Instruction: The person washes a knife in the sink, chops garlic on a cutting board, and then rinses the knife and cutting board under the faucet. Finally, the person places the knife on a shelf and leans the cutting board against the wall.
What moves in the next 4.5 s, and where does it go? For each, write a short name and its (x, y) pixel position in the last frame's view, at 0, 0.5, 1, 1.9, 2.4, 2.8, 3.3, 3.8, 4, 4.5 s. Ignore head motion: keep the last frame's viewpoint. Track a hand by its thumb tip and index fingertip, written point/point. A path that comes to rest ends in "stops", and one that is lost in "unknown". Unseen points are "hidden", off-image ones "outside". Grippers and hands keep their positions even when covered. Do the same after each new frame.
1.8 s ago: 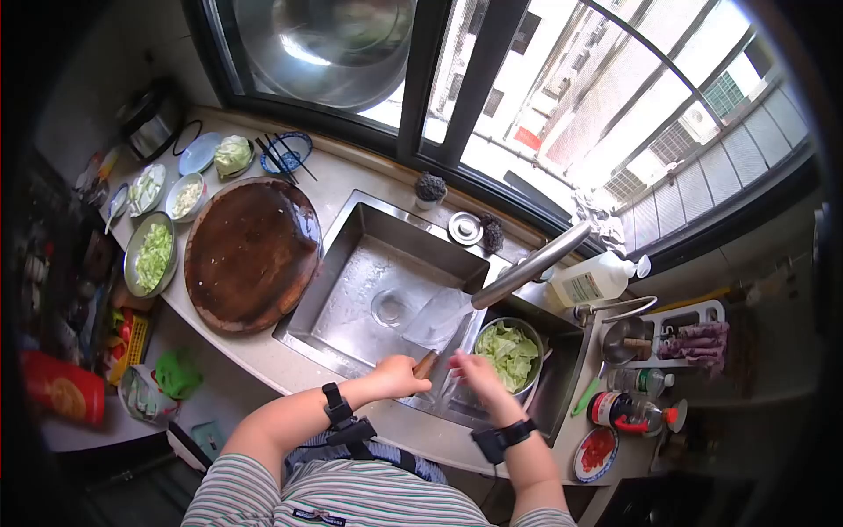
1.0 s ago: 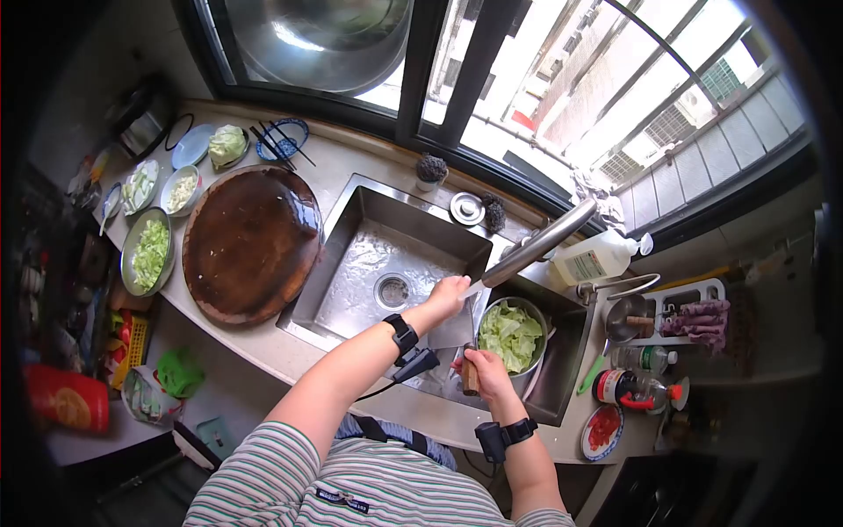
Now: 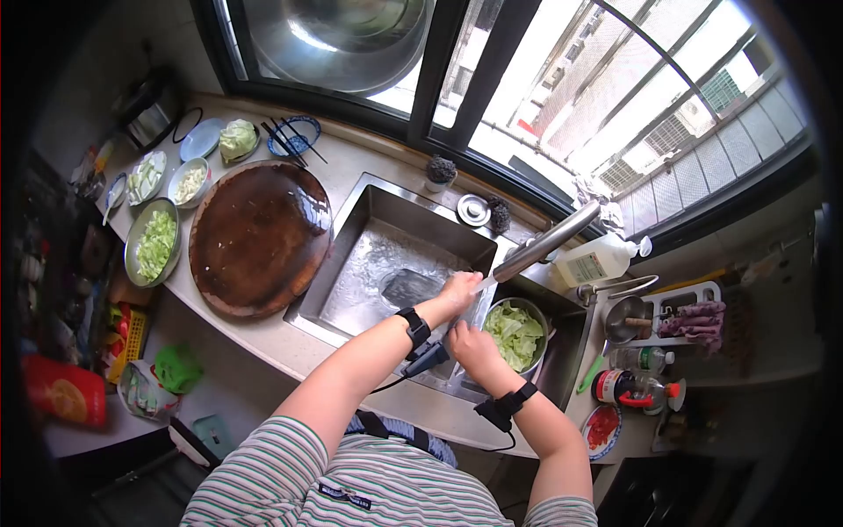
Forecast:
cleaver with wooden handle: (415, 291) (450, 297) (435, 288) (417, 303) (409, 308) (386, 305) (365, 294) (370, 282) (374, 287) (381, 275)
metal bowl of chopped greens: (153, 242) (153, 242) (153, 242) (153, 242) (153, 242) (153, 243) (143, 234) (136, 231) stops
left hand: (481, 274)/(476, 290) (442, 305)/(429, 311) (438, 329)/(427, 335) (432, 335)/(423, 344) (275, 279)/(278, 290) (161, 273)/(173, 278) (133, 267)/(144, 274) (180, 210)/(187, 221) (190, 200)/(200, 209) (180, 200)/(183, 208)
right hand: (459, 341)/(461, 338) (456, 330)/(455, 337) (537, 278)/(531, 281) (452, 317)/(427, 336) (418, 320)/(417, 325) (394, 306)/(393, 313) (373, 300)/(371, 306) stops

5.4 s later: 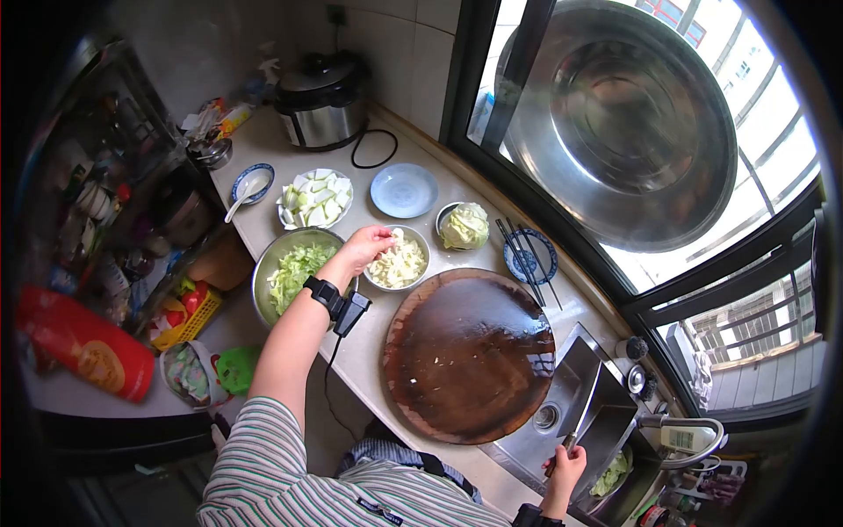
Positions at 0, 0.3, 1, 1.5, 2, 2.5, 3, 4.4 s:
cleaver with wooden handle: (584, 406) (534, 378) (511, 370) (447, 380) (422, 386) (426, 388) (429, 376) (479, 360)
garlic piece: (396, 236) (398, 252) (430, 365) (426, 379) (427, 377) (428, 378) (422, 379) (432, 376)
left hand: (394, 240)/(396, 237) (398, 256)/(400, 253) (425, 374)/(428, 369) (416, 386)/(417, 382) (420, 387)/(421, 385) (419, 388)/(422, 384) (418, 389)/(419, 387) (417, 382)/(429, 363)
right hand: (561, 446)/(566, 449) (528, 444)/(541, 438) (498, 430)/(511, 418) (455, 440)/(465, 425) (442, 443)/(453, 428) (449, 444)/(459, 428) (446, 429)/(457, 417) (483, 424)/(488, 424)

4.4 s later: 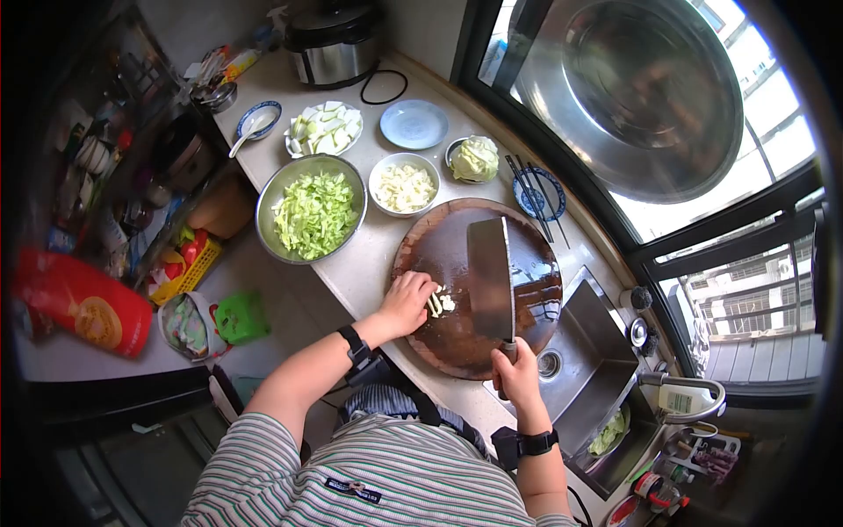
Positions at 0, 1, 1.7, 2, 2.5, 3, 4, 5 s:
cleaver with wooden handle: (491, 283) (522, 291) (513, 288) (517, 291) (512, 294) (510, 294) (505, 297) (456, 321)
garlic piece: (440, 303) (398, 168) hidden hidden hidden hidden hidden hidden
garlic piece: hidden hidden hidden hidden hidden hidden (388, 163) (429, 296)
left hand: (425, 310)/(437, 288) (400, 179)/(400, 161) (401, 202)/(402, 173) (392, 181)/(395, 167) (386, 182)/(396, 168) (388, 184)/(393, 173) (394, 176)/(392, 172) (425, 297)/(420, 295)
right hand: (494, 352)/(499, 353) (515, 355)/(519, 359) (508, 350)/(514, 352) (510, 352)/(516, 354) (508, 356)/(513, 357) (508, 355)/(512, 358) (504, 360)/(508, 362) (469, 383)/(479, 382)

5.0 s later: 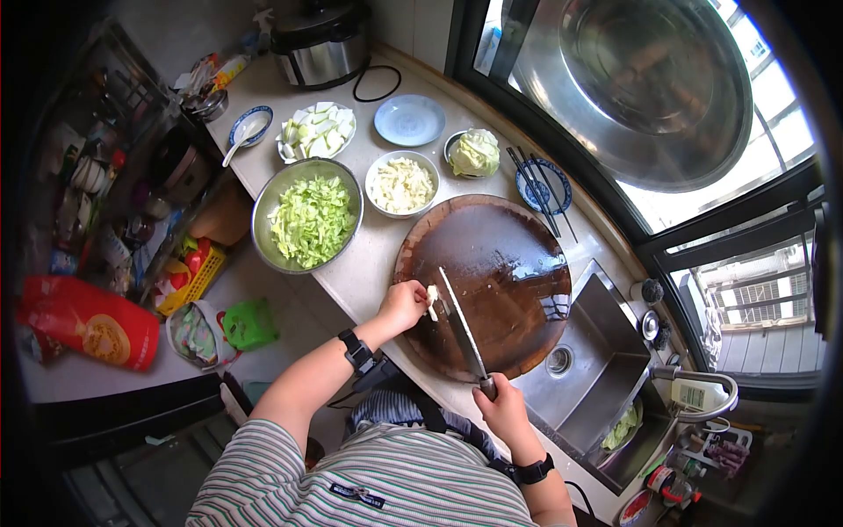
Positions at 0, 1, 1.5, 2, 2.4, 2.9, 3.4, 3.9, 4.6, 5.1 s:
cleaver with wooden handle: (461, 325) (440, 333) (446, 321) (445, 331) (438, 325) (449, 310) (503, 311) (511, 305) stops
left hand: (428, 301)/(423, 299) (425, 302)/(420, 300) (425, 304)/(420, 302) (420, 311)/(416, 305) (418, 306)/(413, 301) (418, 304)/(412, 299) (428, 305)/(446, 304) (426, 262)/(429, 256) (435, 310)/(445, 304) (393, 192)/(401, 189)
right hand: (476, 390)/(486, 388) (456, 398)/(471, 394) (453, 385)/(467, 381) (454, 399)/(467, 394) (452, 390)/(468, 386) (453, 375)/(466, 372) (498, 378)/(505, 377) (504, 370)/(510, 372) stops

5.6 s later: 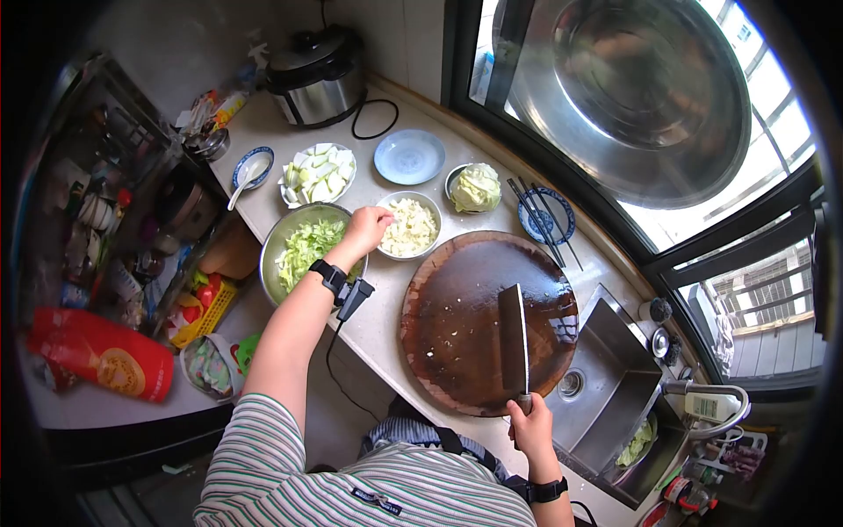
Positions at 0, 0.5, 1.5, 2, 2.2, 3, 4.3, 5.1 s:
cleaver with wooden handle: (514, 343) (512, 346) (511, 345) (510, 345) (514, 347) (497, 353) (464, 360) (514, 352)
garlic piece: hidden hidden hidden hidden hidden (443, 343) (440, 348) (446, 307)
left hand: (392, 221)/(391, 219) (391, 244)/(392, 233) (392, 221)/(394, 203) (403, 248)/(399, 240) (397, 235)/(397, 227) (443, 331)/(440, 326) (435, 345)/(432, 344) (435, 310)/(442, 303)
right hand: (510, 403)/(517, 406) (509, 406)/(516, 411) (508, 404)/(515, 409) (507, 405)/(514, 410) (510, 406)/(517, 410) (498, 417)/(505, 418) (468, 419)/(477, 420) (506, 412)/(511, 418)

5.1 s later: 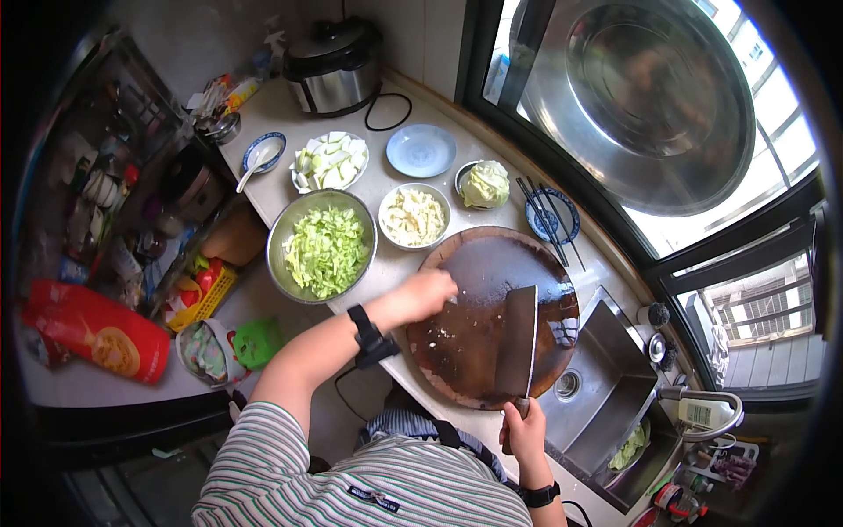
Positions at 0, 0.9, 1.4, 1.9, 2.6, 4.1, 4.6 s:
cleaver with wooden handle: (518, 345) (521, 337) (519, 341) (517, 345) (489, 349) (509, 346) (515, 339)
left hand: (440, 301)/(449, 294) (405, 244)/(404, 236) (404, 221)/(408, 209) (421, 225)/(419, 211) (444, 329)/(444, 318) (447, 347)/(457, 340) (410, 230)/(420, 209)

